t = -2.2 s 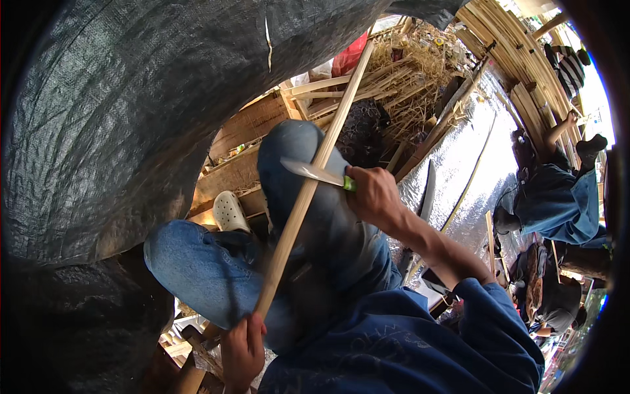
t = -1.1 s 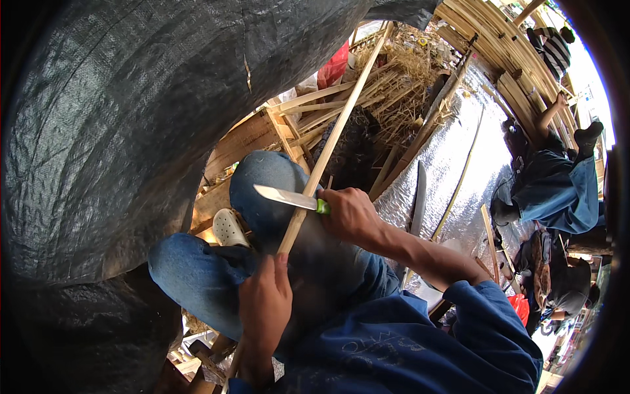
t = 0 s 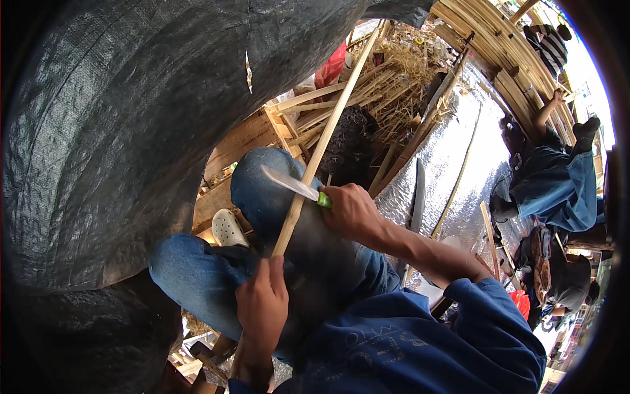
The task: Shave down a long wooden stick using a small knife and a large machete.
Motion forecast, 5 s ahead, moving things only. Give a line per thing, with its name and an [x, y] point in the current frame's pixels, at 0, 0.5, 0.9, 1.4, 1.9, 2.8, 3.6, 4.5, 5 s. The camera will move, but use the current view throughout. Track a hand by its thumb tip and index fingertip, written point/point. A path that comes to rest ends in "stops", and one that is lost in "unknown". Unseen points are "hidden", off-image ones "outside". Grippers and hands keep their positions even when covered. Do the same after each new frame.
long pale wooden stick: [292, 217] [299, 268] [286, 231] [295, 249] [283, 255] [297, 307] [250, 285] [205, 240] [109, 221]
small knife with green handle: [314, 195] [350, 164] [321, 190] [333, 171] [330, 188] [366, 180] [414, 126] [412, 69] [294, 89]
left hand: [277, 262]/[274, 276] [246, 382]/[245, 389] [264, 324]/[262, 335] [257, 341]/[256, 350] [252, 363]/[250, 370] outside/[258, 393] [282, 280]/[264, 280] [125, 338]/[115, 331] unknown
right hand: [326, 204]/[323, 198] [363, 177]/[362, 176] [338, 197]/[330, 188] [345, 185]/[344, 184] [343, 197]/[339, 192] [371, 188]/[376, 195] [398, 121]/[387, 126] [398, 61]/[386, 69] [284, 90]/[283, 102]

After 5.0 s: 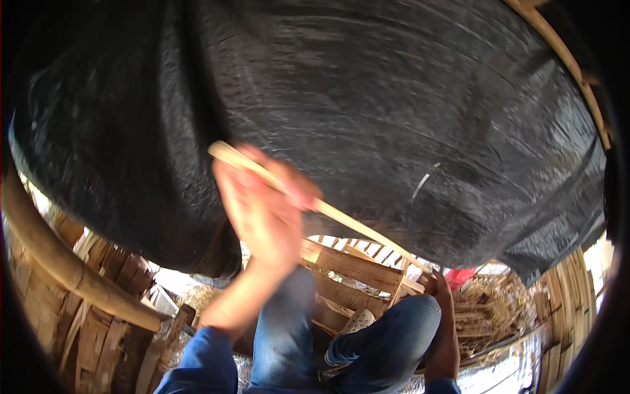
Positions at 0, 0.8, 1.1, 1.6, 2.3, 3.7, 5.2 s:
long pale wooden stick: [340, 217] [441, 231] [466, 249] [445, 273] [406, 314] [368, 362] [362, 382]
small knife with green handle: [438, 276] [451, 240] [486, 265] [505, 286] [469, 287] [404, 351] [438, 361]
left hand: [233, 173]/[254, 150] [535, 211]/[537, 200] [402, 264]/[406, 249] [354, 253]/[359, 248] [358, 336]/[353, 332] [359, 371]/[351, 372] [352, 388]/[339, 391]
right hand: [433, 272]/[427, 277] [437, 228]/[423, 228] [483, 250]/[468, 244] [496, 277]/[484, 267] [459, 291]/[446, 294] [406, 358]/[404, 363] [429, 361]/[424, 370]

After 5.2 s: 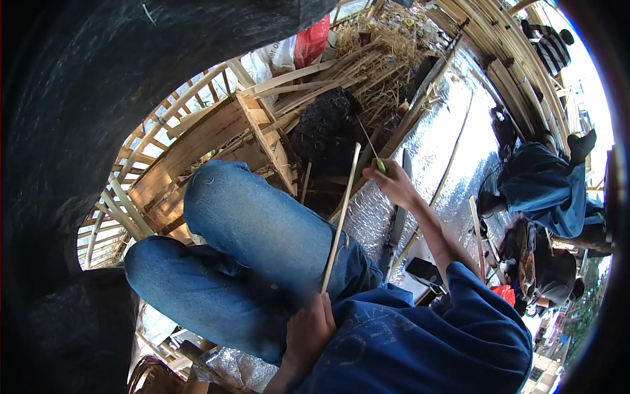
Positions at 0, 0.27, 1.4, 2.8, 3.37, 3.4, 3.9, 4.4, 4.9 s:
small knife with green handle: [377, 160] [340, 225] [336, 228] [357, 127] [331, 173] [330, 158] [347, 234] [366, 123] [337, 234]
left hand: [327, 297]/[321, 307] [325, 293]/[321, 302] [312, 288]/[325, 309] [320, 304]/[322, 313] [324, 300]/[323, 310] stops
right hand: [367, 170]/[371, 181] [347, 231]/[347, 234] [350, 235]/[343, 227] [358, 134]/[365, 140] [344, 178]/[349, 185] [343, 170]/[350, 178] [353, 238]/[354, 237] [363, 137]/[370, 142] [352, 236]/[353, 237]

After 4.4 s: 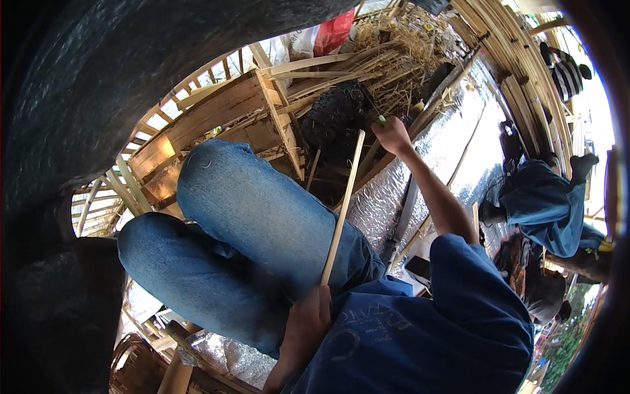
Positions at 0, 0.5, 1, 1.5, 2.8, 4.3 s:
small knife with green handle: [379, 115] [342, 221] [378, 145] [343, 195] [356, 115] [349, 223]
right hand: [375, 128]/[381, 134] [357, 225]/[358, 226] [375, 154]/[382, 167] [354, 198]/[354, 200] [364, 129]/[370, 134] [357, 226]/[360, 225]

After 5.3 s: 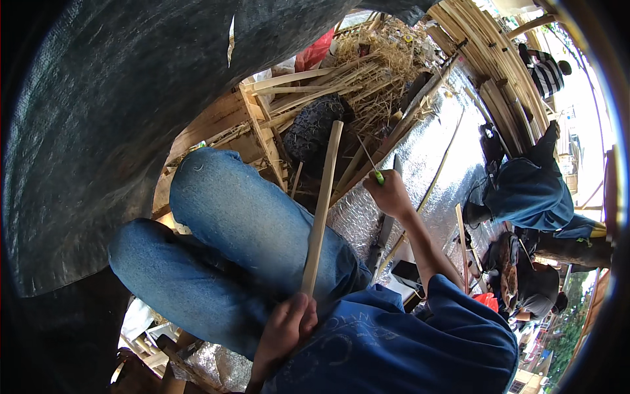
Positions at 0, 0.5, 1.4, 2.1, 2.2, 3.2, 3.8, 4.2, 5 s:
long pale wooden stick: [312, 266] [308, 262] [236, 227] [197, 216] [197, 213] [234, 161] [235, 160] [221, 179] [230, 155]
small knife with green handle: [376, 171] [357, 170] [345, 108] [390, 91] [387, 96] [314, 98] [270, 133] [344, 80] [286, 121]
left hand: [302, 293]/[316, 311] [302, 293]/[307, 293] [236, 267]/[233, 274] [177, 256]/[171, 256] [178, 247]/[172, 247] [204, 204]/[191, 212] [209, 207]/[195, 215] [156, 289]/[133, 282] [145, 262]/[135, 265]
right hand: [366, 179]/[376, 190] [345, 181]/[352, 178] [314, 101]/[295, 118] [380, 82]/[370, 89] [373, 90]/[369, 94] [313, 116]/[315, 137] [301, 136]/[300, 143] [347, 79]/[349, 103] [303, 127]/[300, 141]

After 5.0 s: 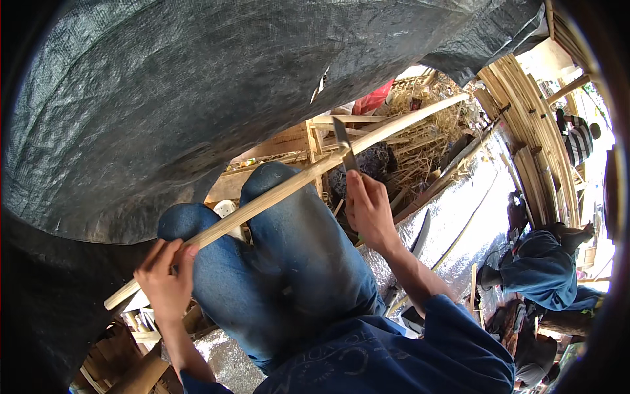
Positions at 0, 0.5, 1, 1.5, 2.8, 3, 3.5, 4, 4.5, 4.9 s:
long pale wooden stick: [300, 179] [306, 178] [309, 181] [311, 183] [317, 166] [311, 151] [284, 157] [268, 154] [273, 154] [275, 152]
small knife with green handle: [349, 163] [391, 145] [415, 139] [378, 163] [421, 192] [421, 242] [350, 225] [326, 229] [324, 223] [323, 220]
left hand: [196, 246]/[183, 246] [203, 244]/[189, 243] [209, 246]/[196, 246] [211, 249]/[199, 251] [203, 247]/[190, 247] [193, 243]/[185, 242] [178, 254]/[172, 254] [169, 264]/[163, 264] stops
right hand: [363, 171]/[357, 182] [368, 172]/[370, 171] [398, 157]/[388, 168] [380, 177]/[380, 195] [429, 190]/[422, 192] [422, 239]/[418, 234] [352, 228]/[349, 226] [325, 229]/[327, 230] [322, 230]/[319, 228] [322, 225]/[319, 224]

